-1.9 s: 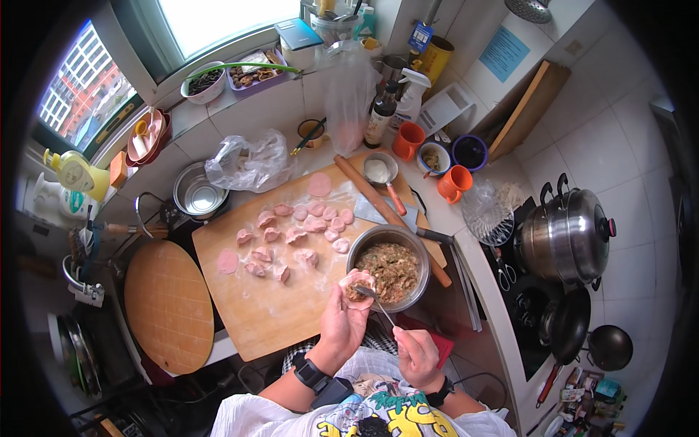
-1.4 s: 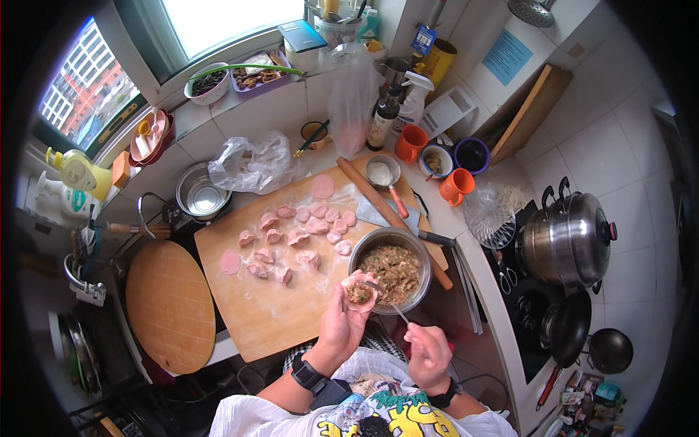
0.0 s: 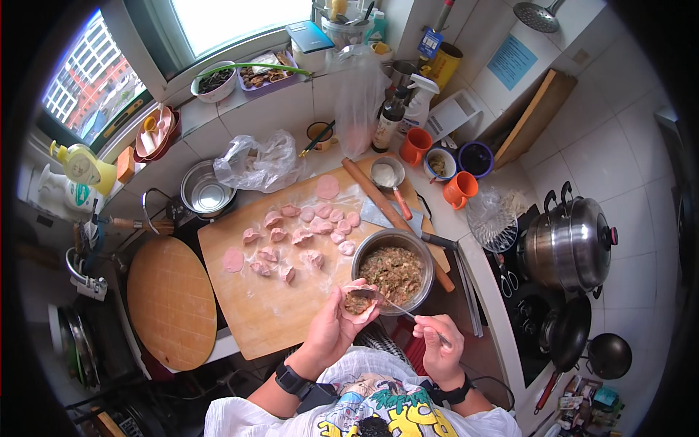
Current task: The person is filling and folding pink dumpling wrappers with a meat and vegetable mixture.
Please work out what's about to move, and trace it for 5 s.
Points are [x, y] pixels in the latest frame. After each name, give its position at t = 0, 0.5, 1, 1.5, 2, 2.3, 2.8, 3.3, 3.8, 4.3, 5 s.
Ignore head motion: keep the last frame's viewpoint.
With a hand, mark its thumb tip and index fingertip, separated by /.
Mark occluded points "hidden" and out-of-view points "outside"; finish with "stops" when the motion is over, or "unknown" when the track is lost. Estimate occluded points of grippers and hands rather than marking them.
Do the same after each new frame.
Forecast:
metal spoon: [402, 311] [410, 293] stops
pink dumpling wrapper with filling: [357, 302] [345, 298] [355, 301] [357, 315] [355, 326] [354, 326] [355, 320] [352, 324] [354, 328] [351, 329] [350, 318]
left hand: [336, 286]/[365, 282] [321, 284]/[350, 277] [331, 289]/[362, 282] [340, 298]/[364, 300] [348, 313]/[368, 312] [335, 305]/[368, 314] [360, 332]/[361, 294] [359, 335]/[359, 298] [358, 343]/[357, 296] [359, 342]/[356, 293] [360, 335]/[360, 298]
right hand: [435, 327]/[423, 320] [428, 294]/[430, 292] [388, 322]/[398, 314] [373, 341]/[366, 332] [362, 337]/[362, 325] [362, 330]/[362, 316] [366, 321]/[366, 316] [360, 330]/[356, 312] [353, 337]/[352, 323] [347, 339]/[345, 328] [351, 318]/[350, 304]

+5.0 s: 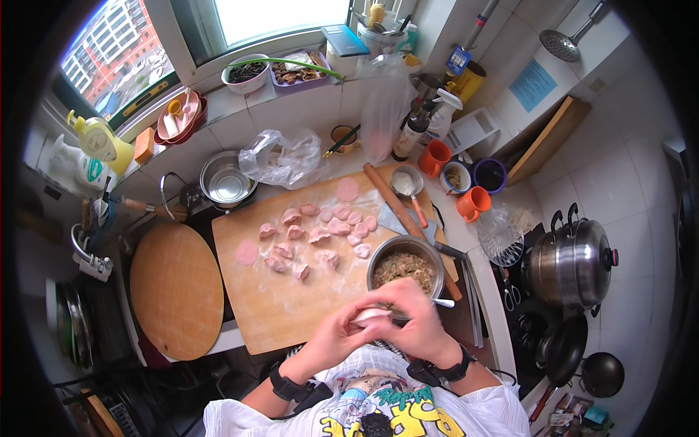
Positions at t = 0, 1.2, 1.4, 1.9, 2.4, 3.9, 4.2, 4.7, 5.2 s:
pink dumpling wrapper with filling: [371, 317] [361, 305] [358, 304] [359, 314] [359, 308] [309, 300] [286, 308] [234, 296] [223, 285]
round pink dumpling wrapper: [247, 253] [247, 253] [247, 253] [247, 253] [247, 253] [247, 253] [247, 253] [246, 253] [255, 265]
left hand: [379, 334]/[381, 299] [353, 311]/[357, 296] [350, 309]/[354, 294] [356, 313]/[363, 306] [345, 307]/[348, 304] [303, 300]/[313, 280] [278, 298]/[297, 283] [245, 295]/[238, 286] [232, 283]/[224, 274]
right hand: [375, 317]/[375, 303] [365, 314]/[372, 292] [363, 314]/[368, 294] [358, 317]/[354, 282] [371, 294]/[348, 297] [317, 284]/[296, 298] [281, 315]/[280, 294] [250, 259]/[248, 242] [260, 268]/[259, 254]

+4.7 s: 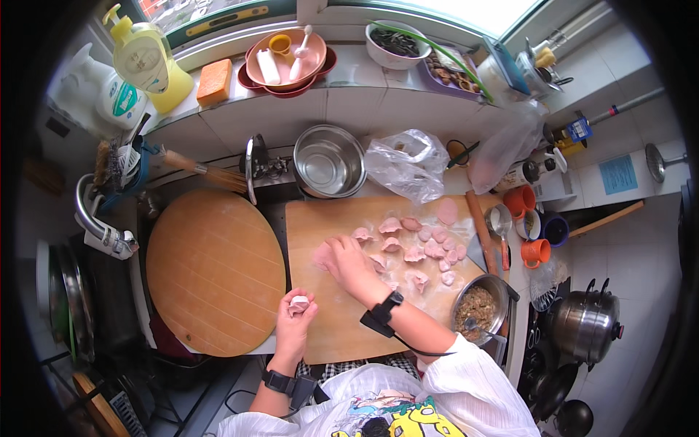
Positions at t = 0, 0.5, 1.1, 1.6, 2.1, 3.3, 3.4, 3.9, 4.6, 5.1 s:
metal spoon: [486, 333] [486, 333] [486, 333] [486, 333] [486, 333] [486, 333] [486, 333] [469, 324] [467, 331] [484, 336]
pink dumpling wrapper with filling: [299, 304] [284, 287] [303, 265] [334, 257] stops
round pink dumpling wrapper: [324, 257] [326, 268] [330, 274] [385, 293] [389, 312] [407, 315] [405, 313] [365, 299] [421, 339] [432, 346]
left hand: [316, 306]/[304, 292] [299, 288]/[287, 274] [317, 266]/[307, 256] [343, 264]/[338, 247] [366, 293]/[397, 288] [383, 303]/[402, 297] [385, 300]/[403, 291] [367, 299]/[369, 284] [419, 324]/[426, 323] [430, 331]/[440, 335]
right hand: [327, 264]/[329, 243] [331, 273]/[333, 257] [340, 270]/[345, 268] [392, 292]/[392, 285] [404, 336]/[409, 326] [414, 333]/[414, 319] [417, 339]/[417, 327] [491, 338]/[495, 335] [484, 348]/[486, 341] [487, 357]/[494, 349]

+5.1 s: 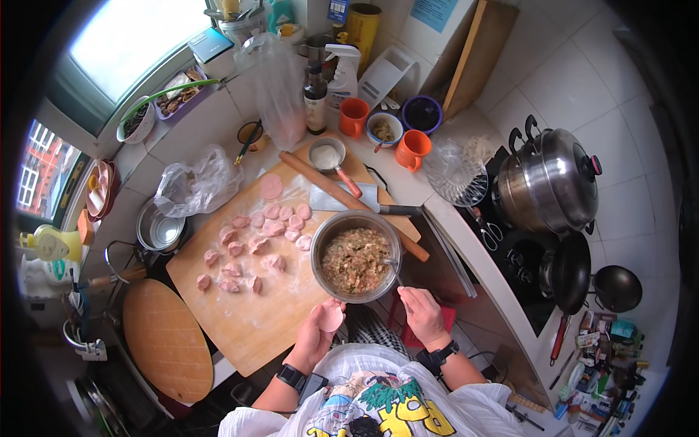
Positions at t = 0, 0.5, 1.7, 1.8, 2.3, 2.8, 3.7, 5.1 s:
metal spoon: [396, 276] [385, 298] [355, 304] [355, 302] [354, 305] [373, 304] [359, 301] [380, 298]
round pink dumpling wrapper: [330, 317] [332, 316] [332, 286] [331, 284] [323, 279] [318, 285] [322, 293] [301, 313]
left hand: [319, 303]/[336, 301] [319, 302]/[336, 298] [310, 281]/[331, 267] [308, 280]/[330, 266] [302, 282]/[324, 267] [293, 285]/[318, 267] [292, 289]/[323, 275] [270, 304]/[303, 295]
right hand: [405, 300]/[402, 288] [392, 318]/[391, 308] [379, 340]/[368, 333] [378, 340]/[368, 333] [374, 344]/[366, 338] [407, 332]/[400, 323] [393, 317]/[383, 310] [394, 315]/[386, 306]

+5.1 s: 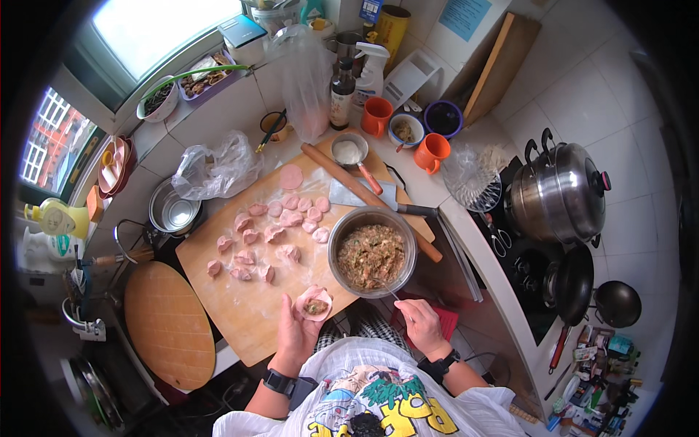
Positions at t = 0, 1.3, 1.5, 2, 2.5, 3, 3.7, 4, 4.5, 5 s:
metal spoon: [393, 294] [391, 292] [387, 290] [382, 290] [405, 270] stops
round pink dumpling wrapper: [315, 305] [340, 286] [341, 287] [342, 285] [336, 286] [345, 304] [326, 298] [319, 301] [325, 287] [335, 287]
left hand: [284, 294]/[317, 286] [315, 278]/[343, 266] [315, 278]/[345, 266] [312, 276]/[344, 264] [308, 277]/[339, 265] [320, 285]/[355, 286] [310, 287]/[329, 290] [300, 285]/[312, 283] [290, 274]/[321, 263] [315, 271]/[344, 264]
right hand: [405, 312]/[399, 302] [419, 314]/[410, 306] [418, 306]/[407, 299] [415, 307]/[404, 300] [427, 271]/[424, 269] [396, 278]/[392, 273] [349, 287]/[338, 285] [332, 286]/[314, 290] [344, 276]/[324, 274] [349, 315]/[353, 280]

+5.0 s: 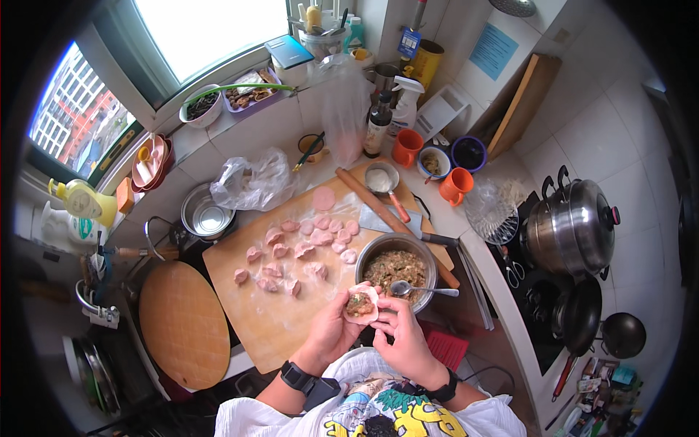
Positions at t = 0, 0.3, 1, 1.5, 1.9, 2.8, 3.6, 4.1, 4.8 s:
round pink dumpling wrapper: [362, 305] [364, 308] [367, 324] [363, 333] [355, 334] [352, 327] [352, 328] [349, 337] [343, 303]
left hand: [344, 288]/[370, 284] [350, 294]/[375, 290] [357, 312]/[381, 308] [354, 333]/[377, 312] [342, 317]/[376, 314] [340, 314]/[366, 304] [336, 315]/[364, 305] [325, 307]/[365, 315] [317, 300]/[351, 282]
right hand: [372, 331]/[379, 299] [377, 334]/[372, 323] [372, 339]/[370, 333] [369, 338]/[368, 324] [369, 339]/[368, 329] [364, 331]/[364, 319] [367, 331]/[365, 317] [353, 347]/[352, 311] [379, 311]/[384, 298]

